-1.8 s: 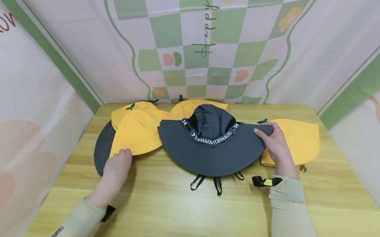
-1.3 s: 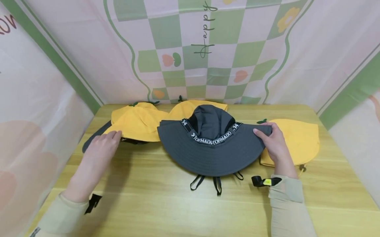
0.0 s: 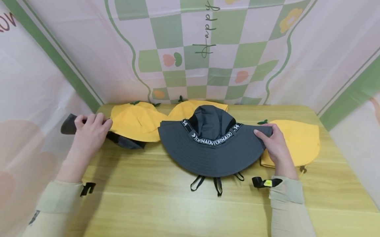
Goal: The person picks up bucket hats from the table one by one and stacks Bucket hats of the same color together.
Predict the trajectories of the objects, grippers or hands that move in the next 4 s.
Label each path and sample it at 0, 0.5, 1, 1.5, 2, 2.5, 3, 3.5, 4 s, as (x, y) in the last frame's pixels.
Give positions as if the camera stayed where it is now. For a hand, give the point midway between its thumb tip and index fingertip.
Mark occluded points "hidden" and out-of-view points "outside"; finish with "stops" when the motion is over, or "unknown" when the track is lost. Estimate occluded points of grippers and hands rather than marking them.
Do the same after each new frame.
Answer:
dark gray bucket hat: (114, 137) (94, 132) (91, 142) (89, 142) (89, 139) (90, 137) (97, 135) (94, 126) (83, 124)
left hand: (111, 123) (119, 141) (126, 162) (122, 156) (110, 158) (106, 154) (95, 130) (91, 118) (78, 111)

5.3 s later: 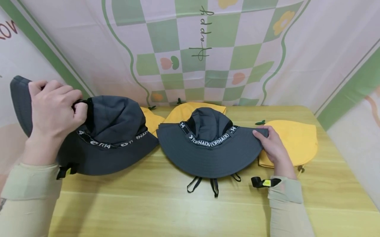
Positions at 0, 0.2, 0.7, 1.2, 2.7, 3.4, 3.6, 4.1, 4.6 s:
dark gray bucket hat: (98, 132) (95, 130) (93, 125) (126, 126) (149, 126) (175, 128) (181, 128) (188, 127) (202, 130)
stack of dark gray bucket hats: (210, 142) (210, 142) (210, 142) (211, 142) (217, 143) (233, 150) (236, 152) (243, 153) (251, 152)
left hand: (84, 100) (78, 97) (66, 93) (105, 96) (121, 98) (153, 103) (159, 102) (160, 99) (177, 104)
right hand: (262, 129) (262, 129) (262, 129) (262, 128) (261, 128) (262, 128) (263, 127) (265, 125) (268, 123)

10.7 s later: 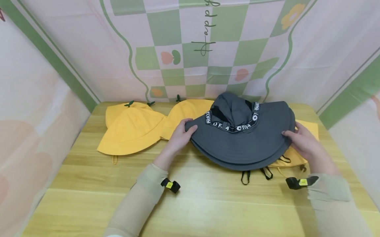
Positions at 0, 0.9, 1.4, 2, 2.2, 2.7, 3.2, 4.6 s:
dark gray bucket hat: hidden (236, 130) (238, 131) (244, 133) (250, 134) (255, 135) (246, 136) (275, 126)
stack of dark gray bucket hats: hidden (239, 168) (241, 169) (247, 171) (253, 172) (259, 170) (265, 168) hidden
yellow bucket hat with sprout: (294, 155) (302, 143) (309, 131) (334, 109) (334, 107) (320, 108) (306, 110) (226, 121)

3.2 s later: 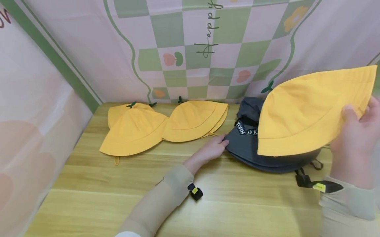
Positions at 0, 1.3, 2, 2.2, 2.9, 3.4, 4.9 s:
dark gray bucket hat: (249, 138) (271, 129) stops
yellow bucket hat with sprout: (309, 112) (228, 122) (218, 137) (218, 137) (216, 137) (213, 139) (197, 145)
yellow bucket hat with sprout: (194, 120) (194, 120) (194, 120) (194, 120) (190, 113) (193, 111) (191, 124)
left hand: (235, 136) (203, 121) (202, 125) (201, 123) (181, 125) (184, 124) (179, 133)
right hand: (360, 98) (269, 114) (246, 128) (248, 127) (247, 127) (244, 129) (231, 131)

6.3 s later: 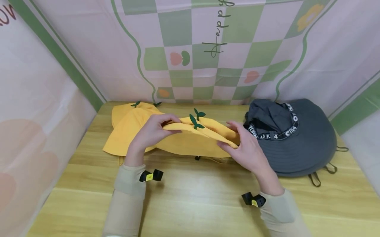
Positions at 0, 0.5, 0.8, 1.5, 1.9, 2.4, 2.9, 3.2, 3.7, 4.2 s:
yellow bucket hat with sprout: (196, 142) (196, 142) (201, 140) (200, 138) (200, 137) (196, 139) (196, 136) (195, 136) (197, 135) (205, 137)
yellow bucket hat with sprout: (208, 124) (205, 119) (204, 168) (202, 167) (203, 167) (198, 168) (199, 165) (199, 165) (201, 163) (205, 163)
yellow bucket hat with sprout: (129, 130) (129, 130) (129, 130) (129, 130) (129, 130) (138, 133) (134, 129) (125, 125) (128, 124) hidden
left hand: (189, 130) (188, 121) (189, 124) (159, 115) (134, 120) (134, 116) (129, 107) (122, 103) (115, 100) (131, 105)

